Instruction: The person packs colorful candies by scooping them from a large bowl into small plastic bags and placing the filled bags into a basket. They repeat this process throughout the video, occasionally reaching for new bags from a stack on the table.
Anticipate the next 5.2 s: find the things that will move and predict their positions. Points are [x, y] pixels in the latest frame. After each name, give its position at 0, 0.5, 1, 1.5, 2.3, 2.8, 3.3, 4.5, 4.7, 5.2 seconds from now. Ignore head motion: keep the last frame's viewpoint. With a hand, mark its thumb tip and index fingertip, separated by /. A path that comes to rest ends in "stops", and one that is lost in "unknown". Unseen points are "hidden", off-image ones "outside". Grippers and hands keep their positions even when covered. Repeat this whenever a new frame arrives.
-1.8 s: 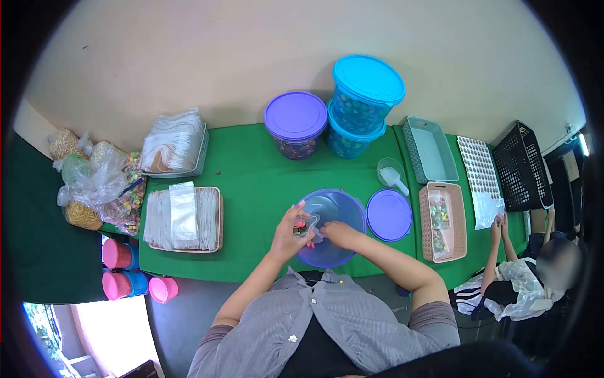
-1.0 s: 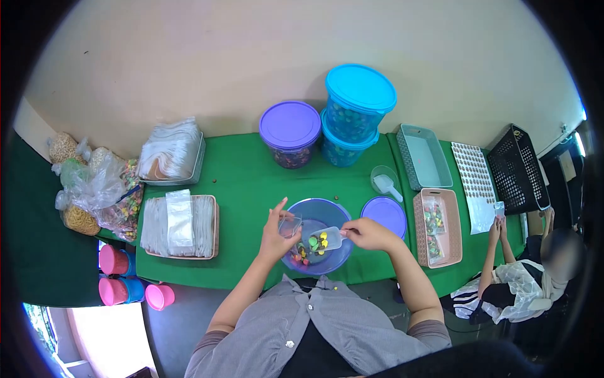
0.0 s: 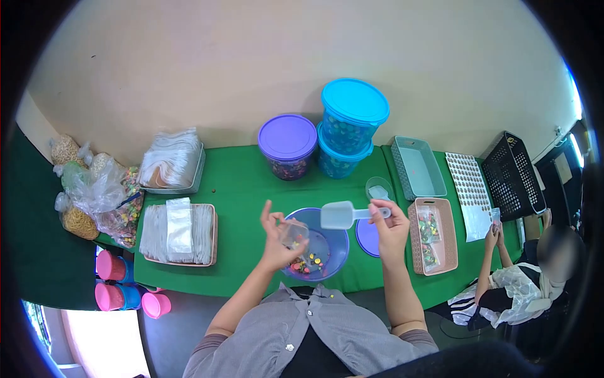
clear plastic scoop: [343, 215] [310, 256] hidden hidden [307, 250] stops
small clear zip bag: [293, 236] [286, 236] [312, 252] [313, 261] [329, 246] [356, 236] [367, 231] [432, 225] stops
left hand: [307, 243]/[277, 203] [260, 219]/[260, 196] [303, 241]/[304, 233] [305, 248]/[307, 250] [327, 247]/[331, 237] [366, 226]/[362, 213] [380, 225]/[381, 227] [270, 217]/[273, 211] [220, 238]/[211, 231] [185, 254]/[181, 246]
right hand: [368, 212]/[367, 204] [318, 251]/[317, 245] [320, 248]/[320, 245] [321, 253]/[318, 250] [345, 237]/[350, 225] [376, 256]/[371, 250] [395, 244]/[388, 242] [387, 210]/[403, 187] [318, 224]/[328, 191] [218, 244]/[214, 219]

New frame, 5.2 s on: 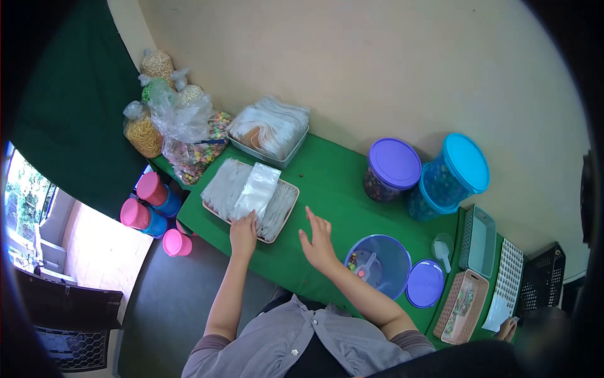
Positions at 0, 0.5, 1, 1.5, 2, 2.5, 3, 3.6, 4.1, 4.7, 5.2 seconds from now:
open translucent purple bucket: [377, 267] [377, 267] [377, 267] [377, 267] [377, 267] [377, 267] [377, 267] [376, 273] [382, 275] [396, 275] [393, 267]
clear plastic scoop: [364, 269] [364, 269] [364, 269] [364, 269] [364, 269] [364, 269] [363, 272] [367, 258] [371, 263] [363, 268] [387, 256]
small clear zip bag: [257, 192] [346, 244] [381, 265] [375, 270] [367, 266] [366, 269] [336, 250] [348, 252] [357, 256] [382, 284] [361, 253]
left hand: [254, 223]/[253, 213] [336, 262]/[321, 228] [372, 261]/[366, 244] [372, 267]/[375, 260] [380, 286]/[390, 259] [380, 270]/[373, 254] [351, 251]/[346, 235] [359, 259]/[356, 244] [364, 265]/[363, 249] [398, 295]/[399, 282] [375, 255]/[371, 243]
right hand: [302, 233]/[310, 208] [341, 247]/[336, 248] [405, 264]/[400, 256] [383, 276]/[387, 271] [378, 278]/[378, 277] [356, 297]/[377, 252] [375, 273]/[367, 260] [379, 270]/[379, 264] [380, 275]/[383, 271] [361, 280]/[359, 277] [396, 271]/[388, 272]

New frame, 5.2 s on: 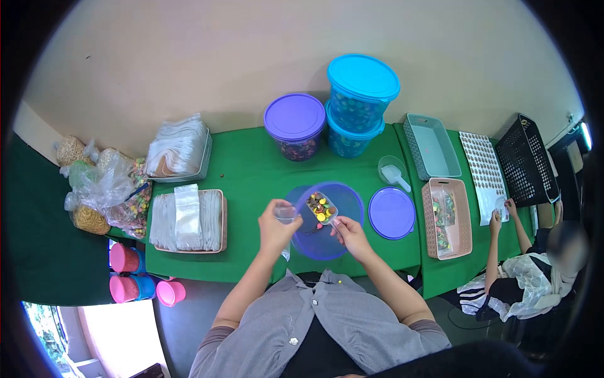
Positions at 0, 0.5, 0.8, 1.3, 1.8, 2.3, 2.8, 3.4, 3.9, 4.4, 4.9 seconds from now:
open translucent purple bucket: [326, 220] [298, 209] [298, 209] [298, 209] [298, 209] [306, 212] [319, 224] [324, 228] [313, 216] [307, 216] [307, 216]
clear plastic scoop: [324, 210] [322, 205] [326, 196] [323, 207] [320, 174] [309, 205] [314, 213] [312, 224] [300, 207] [318, 201] [334, 209]
small clear zip bag: [285, 223] [251, 226] [260, 204] [295, 209] [273, 199] [266, 211] [292, 217] [302, 222] [271, 224] [244, 208] [311, 214]
left hand: [300, 218]/[290, 208] [265, 214]/[252, 207] [280, 199]/[259, 183] [316, 223]/[313, 195] [290, 200]/[277, 185] [279, 214]/[269, 198] [300, 223]/[291, 204] [314, 229]/[305, 210] [284, 219]/[275, 207] [264, 202]/[245, 189] [333, 228]/[329, 194]
right hand: [336, 221]/[329, 226] [341, 210]/[337, 220] [346, 201]/[342, 209] [338, 202]/[341, 196] [331, 170]/[325, 167] [322, 214]/[315, 209] [328, 224]/[324, 221] [323, 232]/[314, 222] [309, 218]/[308, 206] [339, 205]/[332, 192] [351, 211]/[344, 192]

